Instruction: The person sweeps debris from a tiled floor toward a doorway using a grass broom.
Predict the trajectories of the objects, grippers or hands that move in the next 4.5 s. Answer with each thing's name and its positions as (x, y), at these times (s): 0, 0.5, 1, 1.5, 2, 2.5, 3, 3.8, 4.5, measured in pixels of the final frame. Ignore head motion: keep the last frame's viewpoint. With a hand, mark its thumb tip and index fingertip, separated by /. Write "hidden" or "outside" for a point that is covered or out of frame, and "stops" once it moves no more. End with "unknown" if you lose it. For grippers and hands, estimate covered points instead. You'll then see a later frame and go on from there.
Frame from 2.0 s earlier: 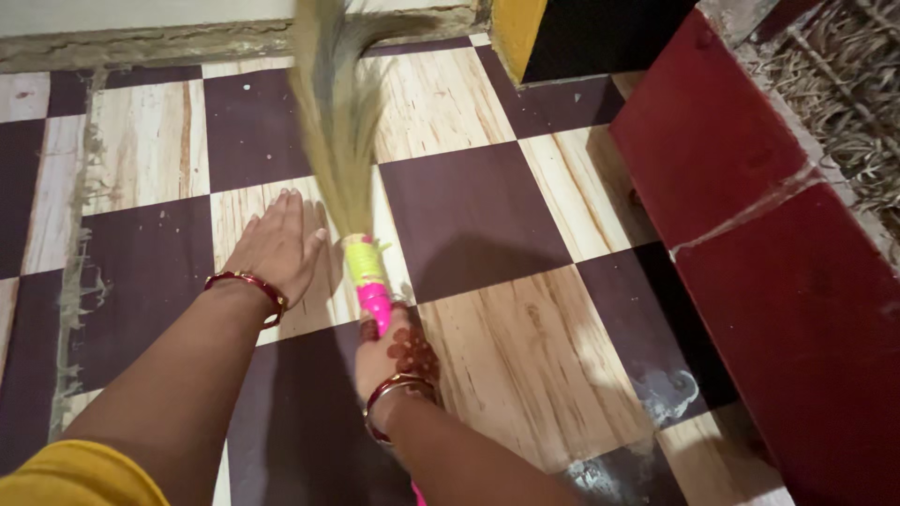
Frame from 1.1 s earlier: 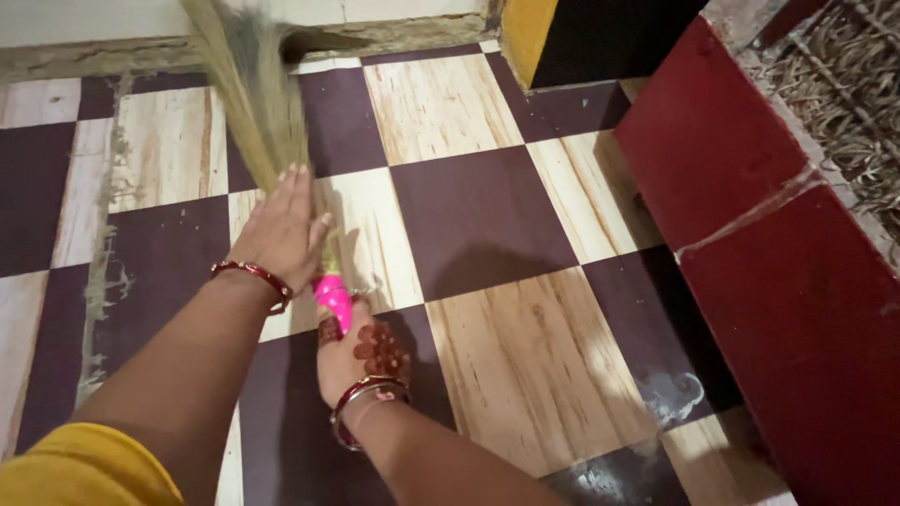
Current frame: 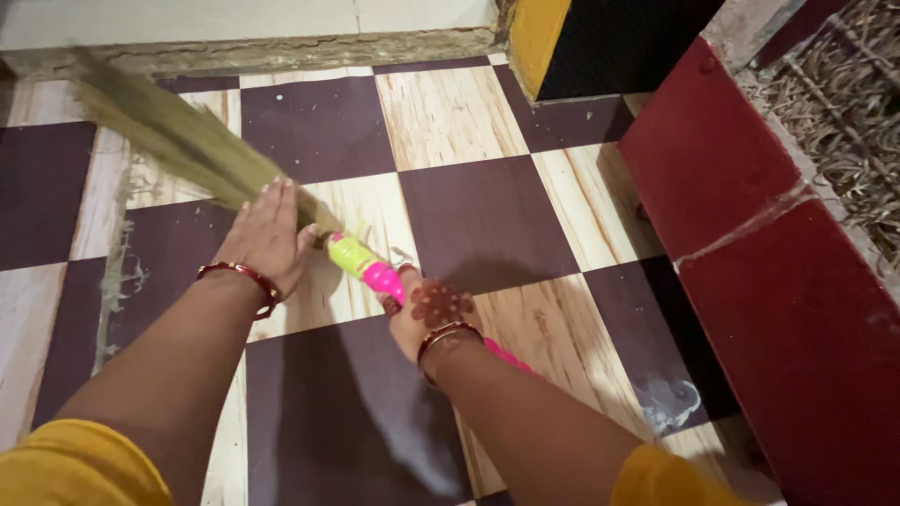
grass broom with pink handle: (350, 256) (376, 221) (358, 208) (356, 236) (389, 175) (350, 201) (399, 179) (378, 229) (401, 167)
left hand: (316, 225)/(290, 178) (317, 206)/(294, 153) (323, 227)/(306, 176) (334, 216)/(318, 164) (325, 205)/(304, 155) (312, 204)/(295, 175) (316, 203)/(296, 151) (322, 201)/(300, 148) (315, 195)/(293, 139)
right hand: (386, 295)/(405, 281) (411, 277)/(435, 255) (391, 253)/(412, 242) (390, 265)/(404, 248) (422, 227)/(445, 214) (394, 249)/(412, 233) (433, 228)/(454, 214) (422, 265)/(438, 244) (426, 231)/(450, 212)

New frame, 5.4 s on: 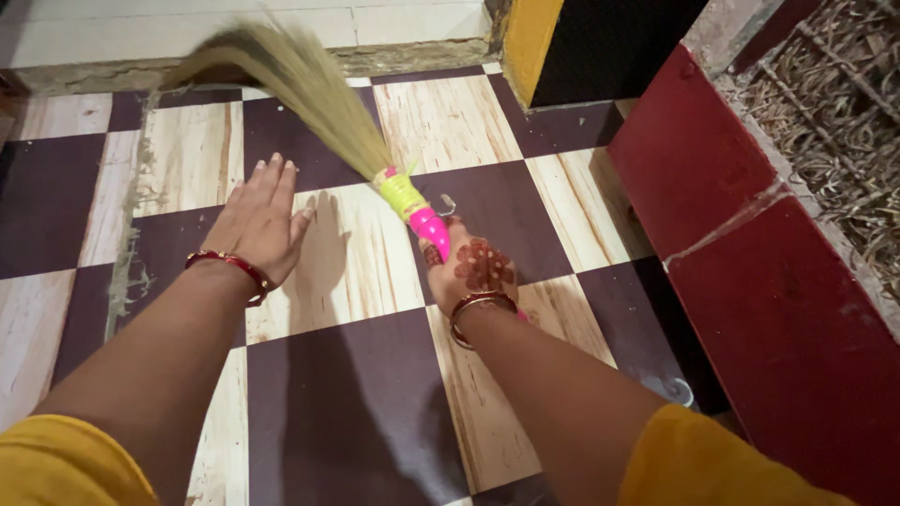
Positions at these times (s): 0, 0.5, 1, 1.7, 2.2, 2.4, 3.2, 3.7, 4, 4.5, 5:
grass broom with pink handle: (401, 194) (387, 185) (411, 208) (354, 168) (277, 191) (253, 160) (226, 115) (241, 119) (226, 82) (286, 58) (241, 66)
left hand: (307, 209)/(286, 162) (312, 200)/(289, 144) (310, 213)/(289, 168) (260, 193)/(230, 143) (247, 147)/(201, 93) (235, 134)/(193, 82) (231, 115)/(193, 73) (225, 91)/(202, 56) (224, 45)/(202, 11) (288, 23)/outside (245, 43)/(221, 5)
right hand: (427, 245)/(449, 236) (414, 239)/(436, 221) (432, 254)/(458, 241) (381, 224)/(410, 216) (302, 236)/(341, 229) (267, 214)/(310, 206) (240, 141)/(265, 158) (243, 156)/(263, 167) (226, 103)/(257, 127) (287, 82)/(306, 95) (242, 84)/(271, 100)

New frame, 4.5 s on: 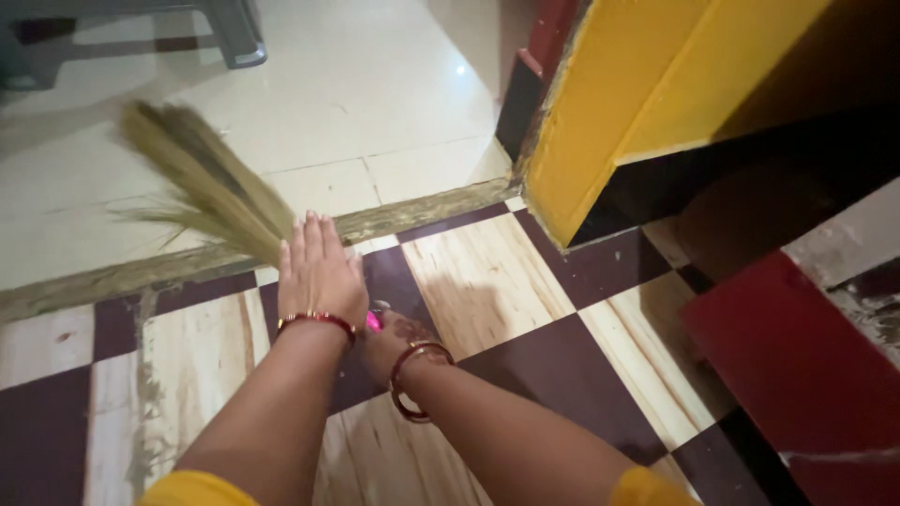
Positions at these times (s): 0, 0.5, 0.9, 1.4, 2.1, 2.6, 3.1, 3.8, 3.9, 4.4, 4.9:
grass broom with pink handle: (352, 288) (305, 315) (340, 273) (305, 305) (290, 308) (169, 342) (99, 314) (92, 314) (88, 329) (114, 322) (102, 316)
left hand: (353, 253)/(318, 214) (304, 283)/(269, 240) (313, 264)/(282, 224) (270, 291)/(238, 250) (277, 280)/(247, 238) (141, 297)/(97, 254) (82, 325)/(53, 280) (56, 349)/(43, 277) (56, 348)/(41, 278) (77, 349)/(62, 277) (69, 339)/(47, 265)
right hand: (362, 324)/(373, 320) (315, 346)/(339, 340) (359, 315)/(379, 313) (332, 347)/(344, 345) (303, 349)/(331, 340) (192, 388)/(227, 376) (116, 362)/(157, 363) (103, 369)/(155, 357) (103, 378)/(154, 363) (130, 371)/(174, 361) (129, 373)/(174, 361)

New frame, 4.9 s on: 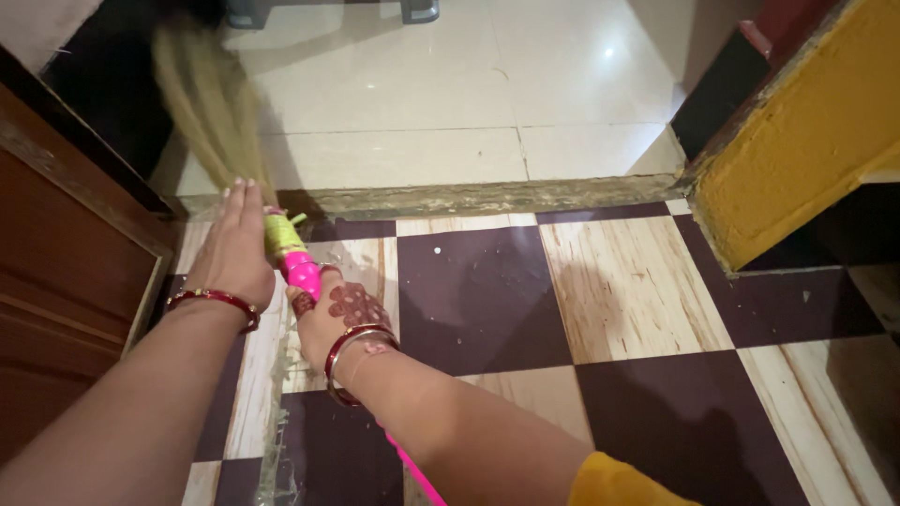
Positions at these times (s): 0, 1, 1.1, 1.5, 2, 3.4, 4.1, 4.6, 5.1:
grass broom with pink handle: (283, 236) (268, 230) (272, 241) (292, 242) (299, 243) (367, 253) (459, 241) (376, 251) (428, 234)
left hand: (251, 250)/(247, 181) (245, 219)/(221, 151) (251, 219)/(221, 151) (253, 233)/(238, 164) (253, 245)/(244, 186) (301, 254)/(305, 197) (393, 235)/(401, 177) (342, 233)/(337, 170) (364, 242)/(375, 184)
right hand: (294, 293)/(326, 292) (288, 292)/(320, 279) (296, 296)/(325, 284) (313, 294)/(340, 289) (311, 301)/(341, 295) (377, 295)/(398, 303) (465, 288)/(481, 292) (396, 302)/(414, 299) (436, 274)/(454, 281)

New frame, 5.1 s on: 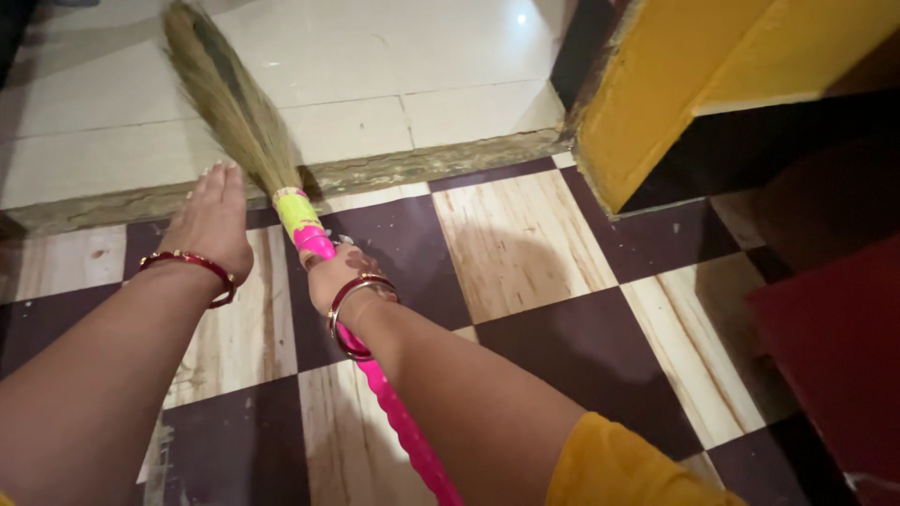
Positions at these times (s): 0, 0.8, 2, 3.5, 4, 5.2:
grass broom with pink handle: (295, 212) (395, 199) (329, 164) (261, 87) (250, 90) (164, 61)
left hand: (226, 230)/(230, 165) (322, 209)/(331, 149) (282, 169)/(277, 99) (282, 82)/(246, 52) (268, 125)/(251, 112) (192, 105)/(186, 102)
right hand: (307, 253)/(336, 258) (401, 240)/(425, 245) (341, 202)/(363, 200) (268, 129)/(299, 133) (240, 146)/(288, 141) (183, 137)/(220, 140)

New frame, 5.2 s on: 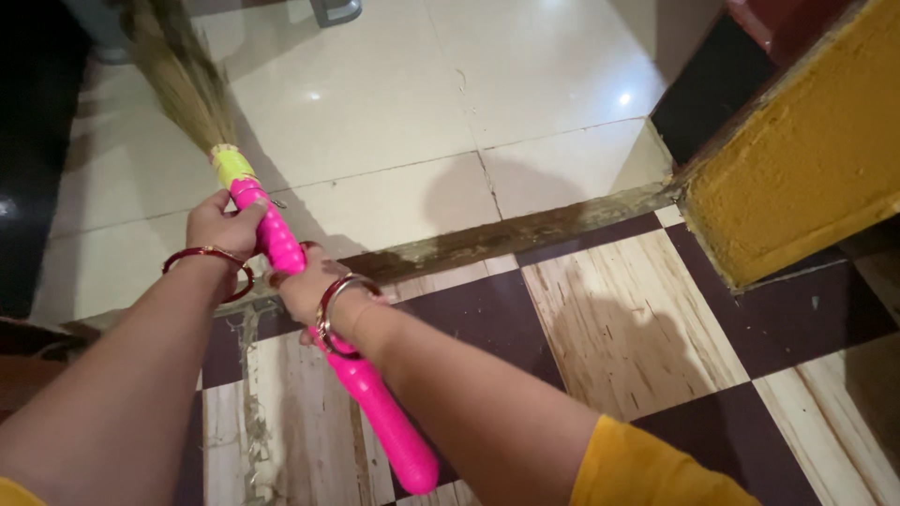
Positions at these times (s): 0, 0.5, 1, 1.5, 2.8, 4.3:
grass broom with pink handle: (232, 167) (223, 133) (213, 120) (252, 115) (292, 110) (287, 119)
left hand: (260, 203)/(252, 193) (215, 192)/(194, 174) (205, 200)/(183, 165) (228, 201)/(213, 161) (233, 216)/(216, 171) (243, 213)/(232, 165)
right hand: (265, 273)/(298, 255) (252, 242)/(272, 225) (254, 217)/(272, 202) (274, 227)/(295, 215) (294, 222)/(325, 200) (308, 229)/(331, 208)

